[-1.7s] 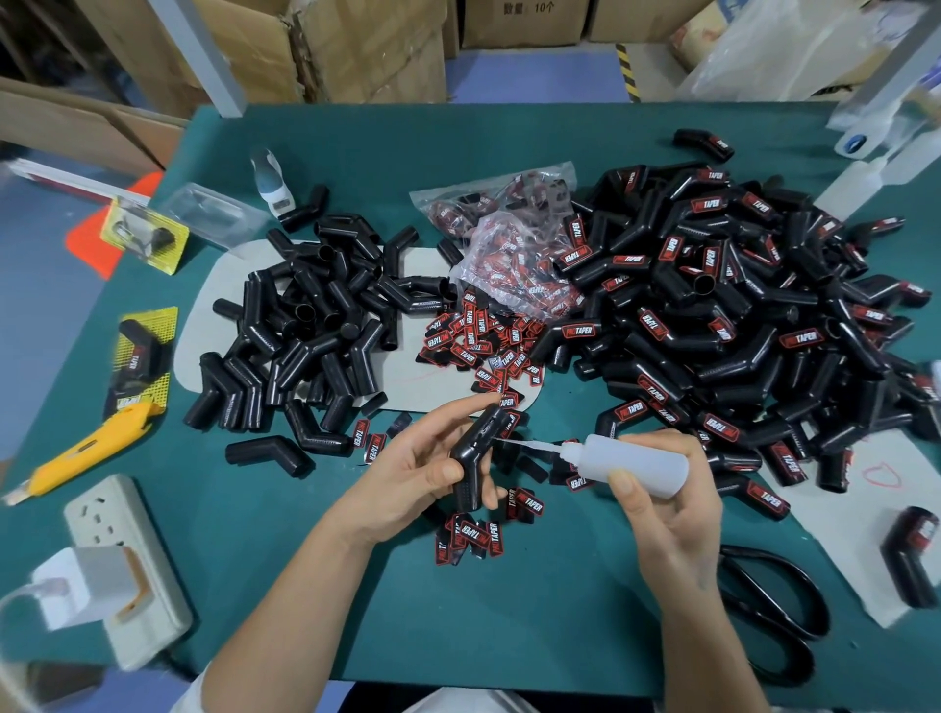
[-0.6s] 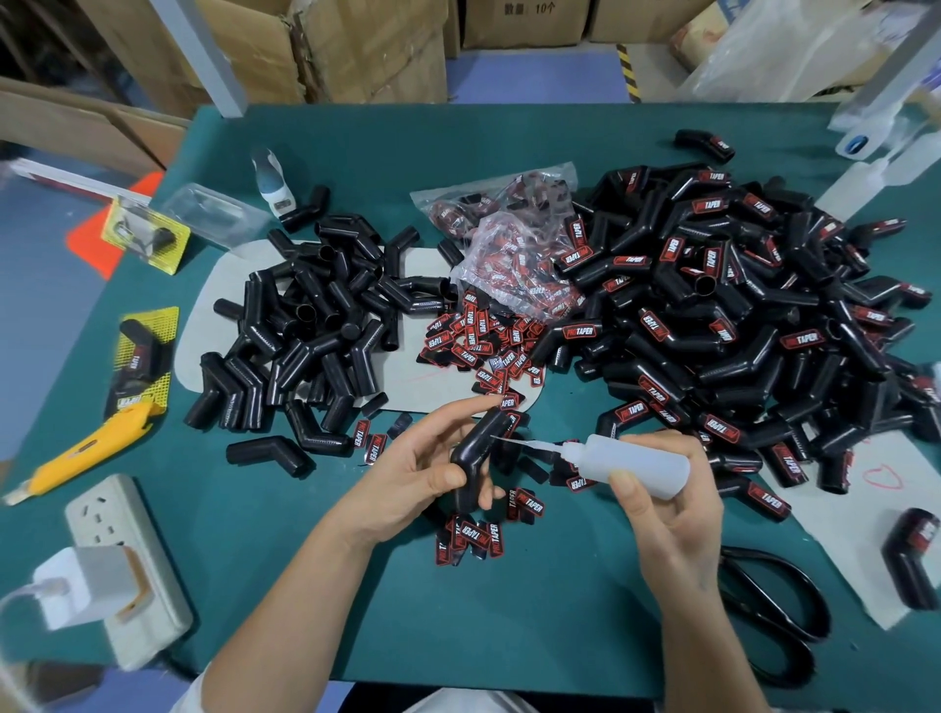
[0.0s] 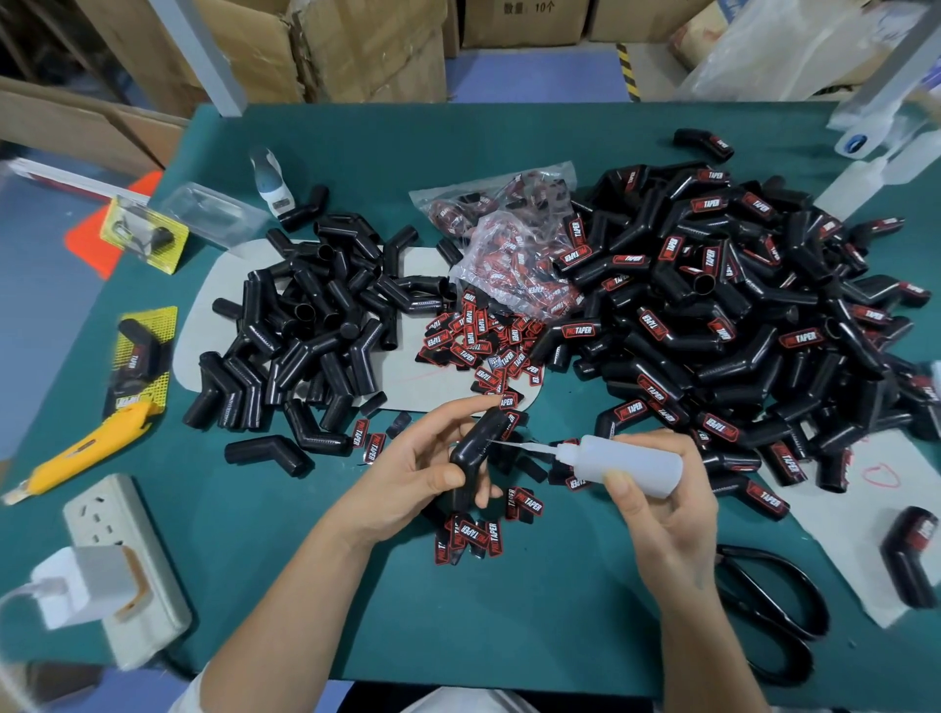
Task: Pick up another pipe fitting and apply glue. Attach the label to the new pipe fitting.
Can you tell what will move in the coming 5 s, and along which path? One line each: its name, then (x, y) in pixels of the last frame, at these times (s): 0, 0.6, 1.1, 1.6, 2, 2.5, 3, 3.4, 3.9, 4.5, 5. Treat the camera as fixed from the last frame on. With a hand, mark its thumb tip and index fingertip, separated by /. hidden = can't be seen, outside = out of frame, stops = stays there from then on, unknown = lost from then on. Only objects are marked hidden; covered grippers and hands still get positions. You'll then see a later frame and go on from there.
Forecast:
black elbow pipe fitting: (472, 448) (469, 449) (461, 437) (454, 401) (458, 418) (460, 436) (456, 418) (456, 407) (460, 405) (463, 406) (452, 399)
white glue bottle: (625, 465) (633, 461) (644, 456) (564, 389) stops
red and black label: (529, 503) (529, 503) (529, 503) (529, 503) (529, 503) (529, 503) (525, 500) (528, 501) (528, 497) (526, 490) (501, 463)
left hand: (480, 459)/(496, 400) (479, 459)/(497, 400) (468, 443)/(487, 389) (451, 423)/(466, 378) (461, 433)/(464, 403) (462, 446)/(466, 416) (464, 429)/(466, 395) (459, 417)/(467, 381) (457, 411)/(450, 367) (461, 407)/(454, 368) (449, 402)/(457, 366)
right hand: (611, 469)/(628, 439) (623, 464)/(641, 438) (635, 459)/(655, 432) (549, 397)/(576, 382) (559, 416)/(589, 374) (582, 453)/(586, 439) (534, 498)/(535, 496) (527, 495)/(524, 493) (554, 539)/(521, 502) (535, 503)/(529, 501) (500, 469)/(496, 443)

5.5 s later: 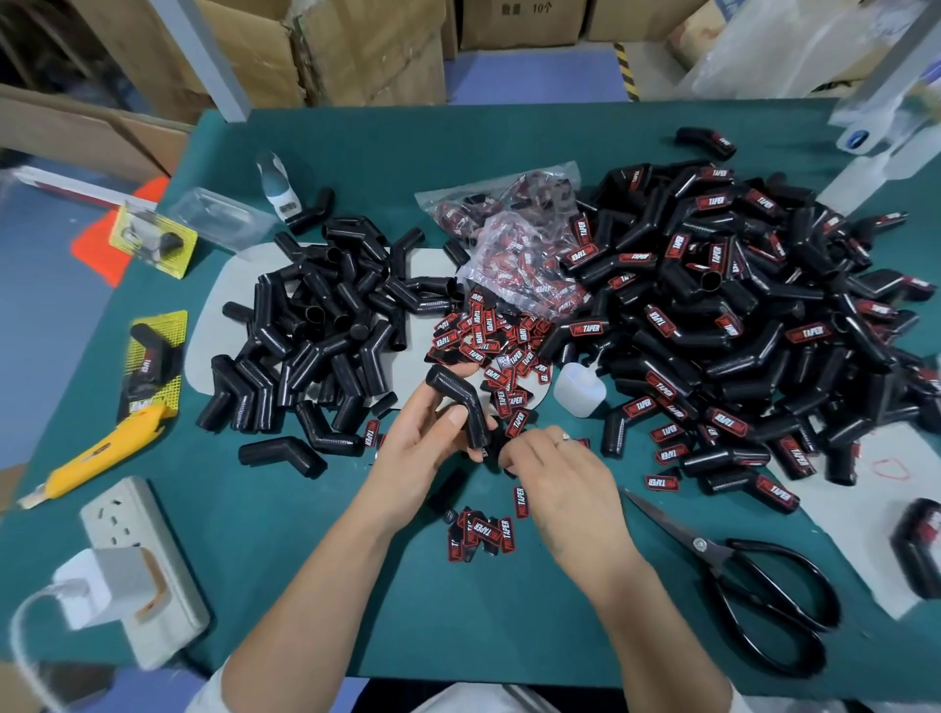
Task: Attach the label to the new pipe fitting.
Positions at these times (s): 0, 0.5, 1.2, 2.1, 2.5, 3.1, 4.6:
black elbow pipe fitting: (465, 398) (481, 413) (486, 416) stops
left hand: (464, 400)/(467, 366) (482, 418)/(493, 386) (491, 422)/(499, 387) stops
right hand: (556, 500)/(516, 470) (519, 443)/(529, 427) (507, 449)/(521, 435) stops

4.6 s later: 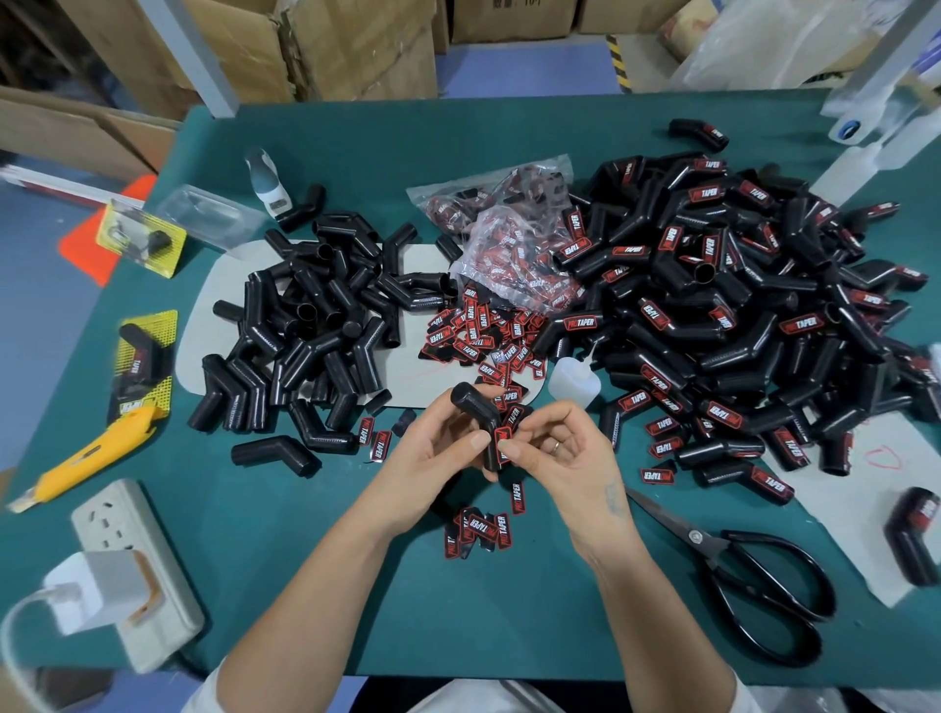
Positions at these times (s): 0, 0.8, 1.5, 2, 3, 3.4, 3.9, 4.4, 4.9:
red and black label: (503, 444) (503, 443) (497, 424) (495, 411) (497, 423) (498, 427) stops
left hand: (488, 424)/(494, 388) (489, 425)/(495, 390) (481, 414)/(476, 392) (474, 416)/(471, 389) (489, 426)/(472, 404) (488, 431)/(474, 409) (488, 430)/(475, 410) (492, 433)/(483, 411) (495, 436)/(490, 411)
right hand: (499, 449)/(522, 429) (498, 449)/(523, 430) (530, 423)/(536, 426) (526, 417)/(518, 417) (504, 437)/(509, 435) (502, 440)/(504, 435) (502, 440)/(508, 436) (502, 441)/(504, 440) (506, 430)/(510, 442)

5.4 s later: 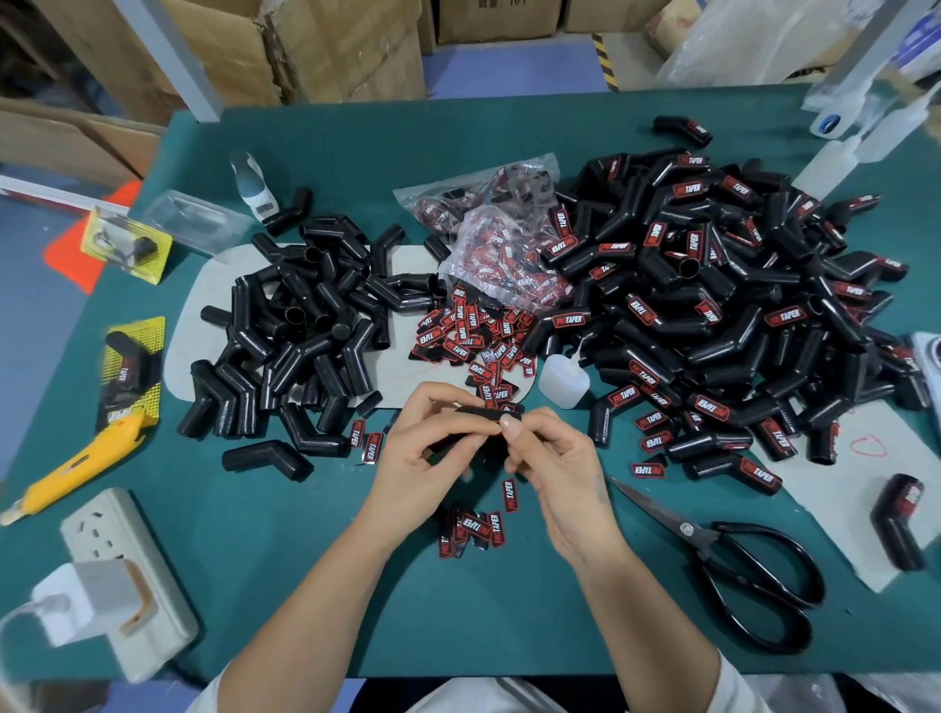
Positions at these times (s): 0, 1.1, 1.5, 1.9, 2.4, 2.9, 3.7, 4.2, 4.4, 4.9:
left hand: (481, 425)/(496, 419) (478, 428)/(487, 410) (475, 429)/(486, 412) (475, 429)/(486, 409) (473, 430)/(483, 414) (469, 429)/(480, 414) (471, 433)/(460, 407) (483, 431)/(490, 421) stops
right hand: (505, 421)/(500, 441) (500, 428)/(492, 422) (500, 430)/(499, 406) (503, 429)/(498, 411) (500, 428)/(502, 411) (503, 427)/(501, 409) (488, 434)/(509, 406) (505, 422)/(520, 401) (506, 423)/(519, 399) (520, 412)/(517, 387)

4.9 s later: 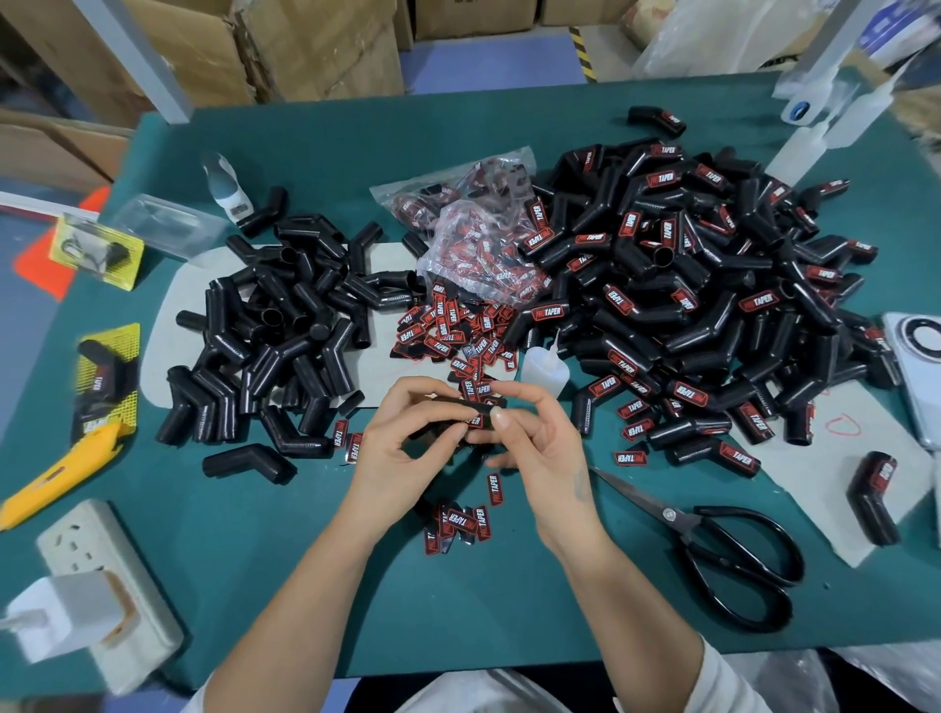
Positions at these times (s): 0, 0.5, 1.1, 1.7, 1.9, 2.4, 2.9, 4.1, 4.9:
left hand: (464, 424)/(472, 416) (467, 422)/(469, 415) (466, 429)/(472, 418) (458, 433)/(477, 417) (455, 432)/(478, 414) (464, 436)/(462, 369) (459, 427)/(465, 382) (470, 436)/(477, 408) (468, 434)/(467, 415)
right hand: (500, 406)/(496, 382) (490, 419)/(487, 388) (491, 423)/(485, 393) (477, 432)/(485, 395) (480, 431)/(486, 395) (477, 428)/(490, 376) (488, 423)/(493, 371) (474, 428)/(482, 388) (478, 428)/(489, 371)

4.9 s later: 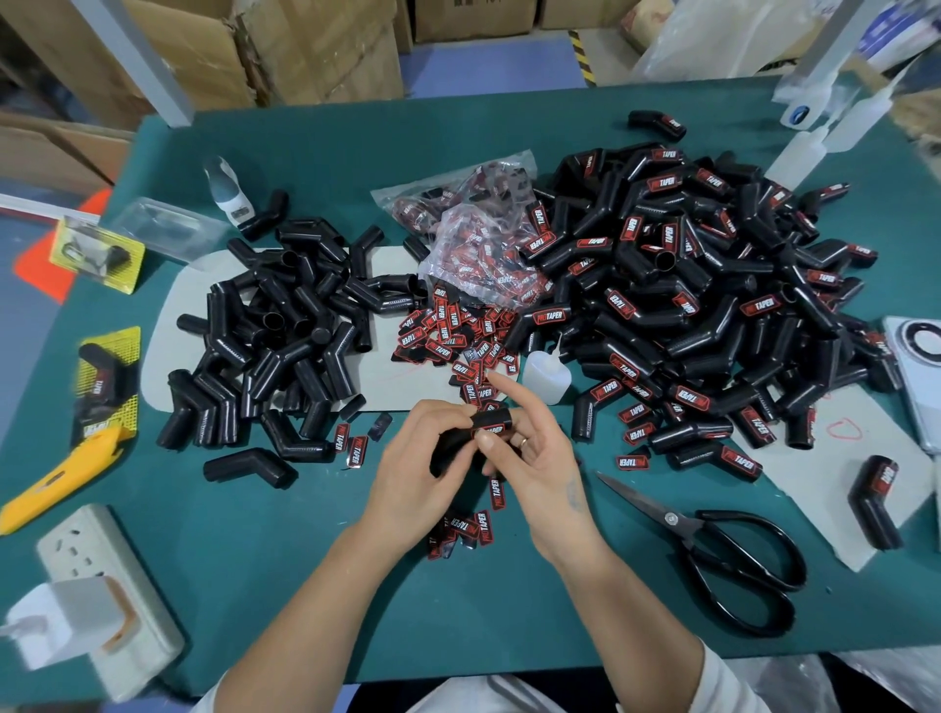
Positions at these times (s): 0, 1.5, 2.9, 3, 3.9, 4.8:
red and black label: (496, 428) hidden hidden hidden (480, 439) (482, 431)
left hand: (470, 438)/(469, 419) (464, 434)/(476, 424) (472, 440)/(474, 431) (471, 441)/(476, 433) (453, 439)/(480, 420) (457, 431)/(462, 399)
right hand: (480, 432)/(491, 375) (494, 418)/(504, 366) (487, 429)/(481, 383) (488, 429)/(484, 383) (498, 427)/(494, 379) (476, 434)/(495, 371)

